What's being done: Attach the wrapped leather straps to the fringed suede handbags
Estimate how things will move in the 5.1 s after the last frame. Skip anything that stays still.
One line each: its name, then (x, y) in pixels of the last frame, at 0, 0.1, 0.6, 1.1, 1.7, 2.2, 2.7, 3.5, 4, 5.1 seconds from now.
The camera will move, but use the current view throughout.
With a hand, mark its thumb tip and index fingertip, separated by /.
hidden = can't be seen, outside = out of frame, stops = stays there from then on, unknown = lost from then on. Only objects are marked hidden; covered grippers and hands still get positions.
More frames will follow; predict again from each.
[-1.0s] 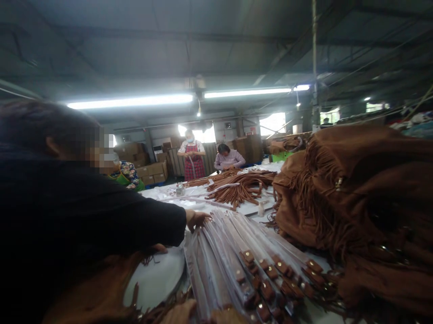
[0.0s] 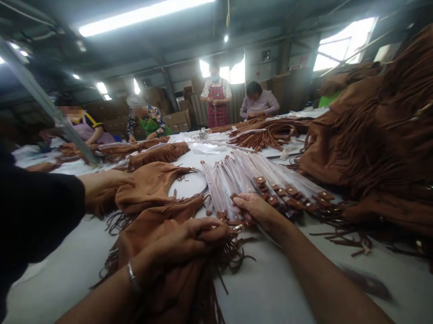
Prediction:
brown fringed suede handbag: (160, 242) (159, 242) (174, 259) (177, 277) (152, 254) (145, 238) (142, 234) (139, 233) (140, 232) (142, 230)
plastic-wrapped brown leather strap: (279, 245) (275, 243) (271, 249) (277, 259) (280, 262) (251, 265) (240, 253) (236, 258) (238, 258) (241, 259)
right hand: (232, 198)/(233, 207) (234, 195)/(237, 204) (228, 195)/(227, 201) (228, 200)/(228, 202) (218, 230)/(217, 227) (209, 222)/(211, 224) (210, 226)/(216, 235) (204, 229)/(212, 231) stops

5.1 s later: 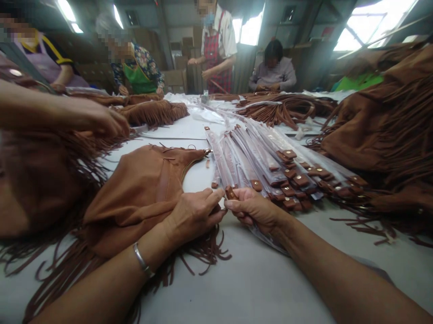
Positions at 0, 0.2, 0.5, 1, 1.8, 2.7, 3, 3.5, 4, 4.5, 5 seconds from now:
plastic-wrapped brown leather strap: (274, 245) (274, 246) (275, 237) (284, 225) (283, 219) (295, 223) (300, 220) (304, 217) (301, 230) (305, 219) (302, 261)
left hand: (222, 209)/(225, 195) (222, 212)/(224, 203) (223, 216)/(221, 206) (221, 219)/(222, 208) (222, 233)/(221, 218) (225, 222)/(217, 213) (231, 235)/(220, 224) (231, 234)/(225, 222) (226, 224)/(223, 208) (234, 237)/(220, 223) (234, 243)/(222, 227)
right hand: (223, 202)/(230, 206) (224, 204)/(230, 208) (229, 189)/(229, 204) (224, 195)/(231, 211) (224, 217)/(235, 232) (226, 209)/(236, 222) (232, 212)/(241, 225) (235, 213)/(242, 227) (231, 211)/(239, 224) (232, 218)/(240, 227) (233, 223)/(243, 239)

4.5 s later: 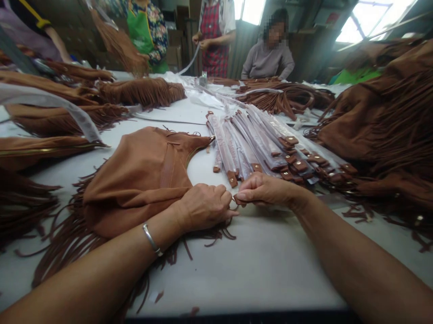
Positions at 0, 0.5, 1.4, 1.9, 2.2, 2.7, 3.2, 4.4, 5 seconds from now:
brown fringed suede handbag: (137, 182) (137, 182) (137, 184) (135, 188) (142, 182) (145, 174) (148, 180) (157, 178) (154, 191)
plastic-wrapped brown leather strap: (308, 198) (304, 234) (297, 248) (307, 201) (311, 197) (321, 150) (303, 169) (307, 173) (309, 204)
left hand: (238, 216)/(224, 204) (239, 220)/(226, 208) (237, 222)/(226, 209) (230, 218)/(226, 220) (234, 217)/(228, 215) (254, 215)/(240, 212) (241, 214)/(239, 211) (226, 168)/(230, 185) (253, 229)/(247, 231)
right hand: (238, 198)/(244, 207) (239, 203)/(246, 218) (238, 208)/(248, 223) (246, 222)/(257, 224) (250, 214)/(259, 215) (268, 210)/(261, 204) (263, 212)/(256, 202) (251, 202)/(263, 215) (319, 180)/(309, 183)

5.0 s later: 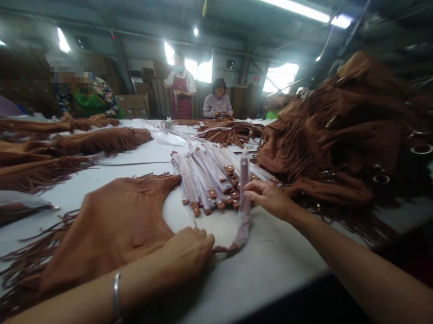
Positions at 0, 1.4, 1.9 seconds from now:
brown fringed suede handbag: (115, 234) (124, 230) (124, 230)
plastic-wrapped brown leather strap: (244, 212) (245, 212) (250, 229)
left hand: (209, 244)/(206, 248) (212, 151)/(209, 161) (232, 179)/(235, 184)
right hand: (245, 193)/(243, 195) (215, 184)/(217, 192) (219, 187)/(228, 203)

